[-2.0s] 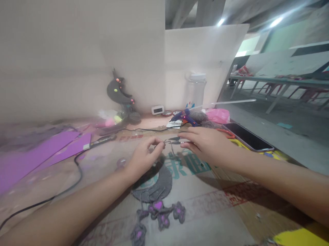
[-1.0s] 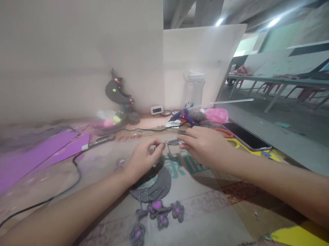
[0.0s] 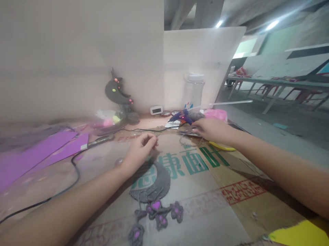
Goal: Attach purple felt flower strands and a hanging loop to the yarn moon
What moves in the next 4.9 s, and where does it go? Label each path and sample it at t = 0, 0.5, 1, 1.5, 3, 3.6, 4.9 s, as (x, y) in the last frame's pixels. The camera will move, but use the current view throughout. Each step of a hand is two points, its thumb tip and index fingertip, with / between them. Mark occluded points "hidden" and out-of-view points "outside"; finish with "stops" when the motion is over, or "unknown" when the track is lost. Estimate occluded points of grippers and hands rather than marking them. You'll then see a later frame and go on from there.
gray yarn moon with purple flower strands: (160, 187) (169, 175) (180, 175) (180, 176) (183, 171) stops
pink thread snips: (193, 135) (190, 144) (193, 144) (193, 144) hidden hidden hidden
short gray yarn piece: (156, 137) (159, 143) (163, 150) (169, 155) (173, 150) (174, 148) (176, 146)
left hand: (157, 138)/(156, 144) (165, 147)/(163, 153) (161, 151)/(159, 157) (167, 158)/(167, 164) (170, 148)/(171, 151) (173, 145)/(175, 147) (175, 146)/(173, 146)
right hand: (194, 129)/(193, 128) (184, 141)/(182, 140) (175, 162)/(172, 164) (172, 155)/(171, 157) (177, 150)/(176, 150) (174, 150)/(174, 149) (177, 145)/(177, 150)

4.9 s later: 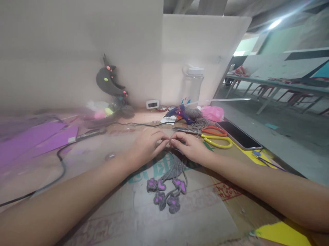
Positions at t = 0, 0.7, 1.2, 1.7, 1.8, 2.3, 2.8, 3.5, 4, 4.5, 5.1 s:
gray yarn moon with purple flower strands: (176, 166) (178, 165) (182, 175) stops
pink thread snips: hidden hidden (183, 138) (182, 129) (179, 125) (190, 131) (189, 113) (185, 121) (188, 114) (183, 132) (175, 137)
short gray yarn piece: (170, 141) (171, 140) (167, 134) (167, 132) (163, 126) (158, 124) (159, 125) (181, 148) (180, 138) (161, 127) (169, 135)
left hand: (169, 142)/(167, 141) (168, 143)/(168, 143) (162, 134)/(162, 137) (162, 132)/(161, 135) (159, 130)/(158, 133) (155, 125)/(155, 129) (156, 127)/(156, 131) (182, 149)/(177, 154) (182, 147)/(177, 151) (160, 130)/(160, 133) (166, 134)/(165, 138)
right hand: (171, 141)/(171, 146) (174, 133)/(172, 134) (182, 136)/(180, 134) (182, 130)/(179, 130) (180, 128)/(175, 126) (194, 134)/(194, 133) (189, 114)/(187, 115) (185, 115)/(175, 120) (191, 103)/(180, 109) (177, 136)/(174, 135) (174, 141)/(167, 139)

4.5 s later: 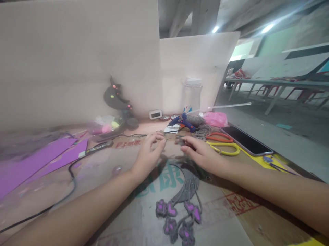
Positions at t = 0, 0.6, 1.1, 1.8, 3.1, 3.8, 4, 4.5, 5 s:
gray yarn moon with purple flower strands: (189, 187) (189, 187) (189, 187) (189, 187) (189, 187) (189, 187) (189, 187) (183, 183) (184, 183)
pink thread snips: (185, 142) (178, 147) (178, 147) (178, 148) (181, 148) (193, 140) (196, 132) (193, 147) (195, 142)
short gray yarn piece: (164, 137) (172, 145) (172, 146) (173, 147) (173, 146) hidden hidden hidden hidden
left hand: (164, 140)/(164, 143) (169, 145)/(169, 148) (170, 145)/(170, 148) (169, 146)/(169, 149) (174, 146)/(173, 148) (163, 136)/(162, 141) (171, 145)/(169, 149) (174, 157)/(173, 161) (172, 150)/(171, 153)
right hand: (180, 146)/(177, 144) (177, 151)/(171, 149) (179, 148)/(171, 153) (178, 148)/(174, 154) (176, 154)/(169, 146) (190, 147)/(184, 147) (193, 136)/(189, 140) (189, 156)/(190, 164) (191, 150)/(194, 158)

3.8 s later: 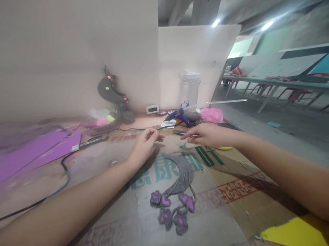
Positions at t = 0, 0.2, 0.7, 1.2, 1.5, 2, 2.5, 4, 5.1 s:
gray yarn moon with purple flower strands: (184, 177) (184, 177) (178, 176) (179, 175) (179, 176) (177, 169) stops
pink thread snips: (189, 135) (193, 126) (189, 141) (192, 137) (191, 143) (200, 147) hidden hidden (198, 148)
left hand: (160, 130)/(159, 135) (167, 139)/(166, 143) (171, 151)/(170, 155) (169, 144)/(168, 147) (173, 152)/(172, 156) (164, 139)/(163, 143) (168, 146)/(166, 151) (171, 150)/(173, 148) (164, 146)/(163, 149)
right hand: (187, 141)/(180, 142) (189, 131)/(186, 135) (185, 150)/(186, 157) (187, 144)/(190, 152) (186, 152)/(190, 161) (192, 145)/(189, 143) (172, 153)/(170, 149) (171, 151)/(171, 155) (187, 122)/(188, 124)

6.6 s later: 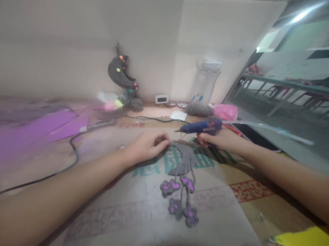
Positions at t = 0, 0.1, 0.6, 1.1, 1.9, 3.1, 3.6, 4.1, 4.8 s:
blue hot glue gun: (203, 127) (200, 132) (198, 136) (198, 137) (198, 136) (198, 139) (198, 138) (199, 139) (201, 141)
right hand: (197, 137)/(202, 145) (197, 139)/(204, 148) (195, 142)/(197, 142) (193, 144)/(192, 143) (192, 144)/(194, 144) (192, 147)/(193, 144) (192, 147)/(200, 146) (191, 147)/(201, 145) (195, 149)/(198, 145)

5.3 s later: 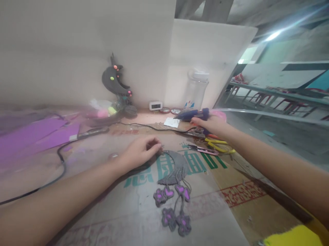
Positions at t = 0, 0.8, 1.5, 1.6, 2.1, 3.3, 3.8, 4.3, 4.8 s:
pink thread snips: (203, 150) (203, 150) hidden hidden hidden hidden hidden (195, 147) (190, 139)
blue hot glue gun: (194, 115) (184, 117) stops
short gray yarn piece: (163, 148) (164, 148) (167, 144) (168, 143) (170, 140) (170, 141) (172, 139) (171, 143) (171, 143)
left hand: (161, 145)/(161, 150) (163, 145)/(163, 148) (170, 144)/(172, 143) (170, 145)/(174, 143) (168, 141)/(173, 135) (171, 143)/(168, 146) (174, 142)/(169, 147) (173, 146)/(169, 150) (173, 147)/(169, 150)
right hand: (191, 119)/(193, 123) (193, 131)/(192, 130) (171, 143)/(169, 144) (171, 145)/(169, 145) (171, 143)/(171, 143) (173, 140)/(172, 141) (192, 139)/(189, 140) (197, 148)/(196, 146) (192, 139)/(188, 140)

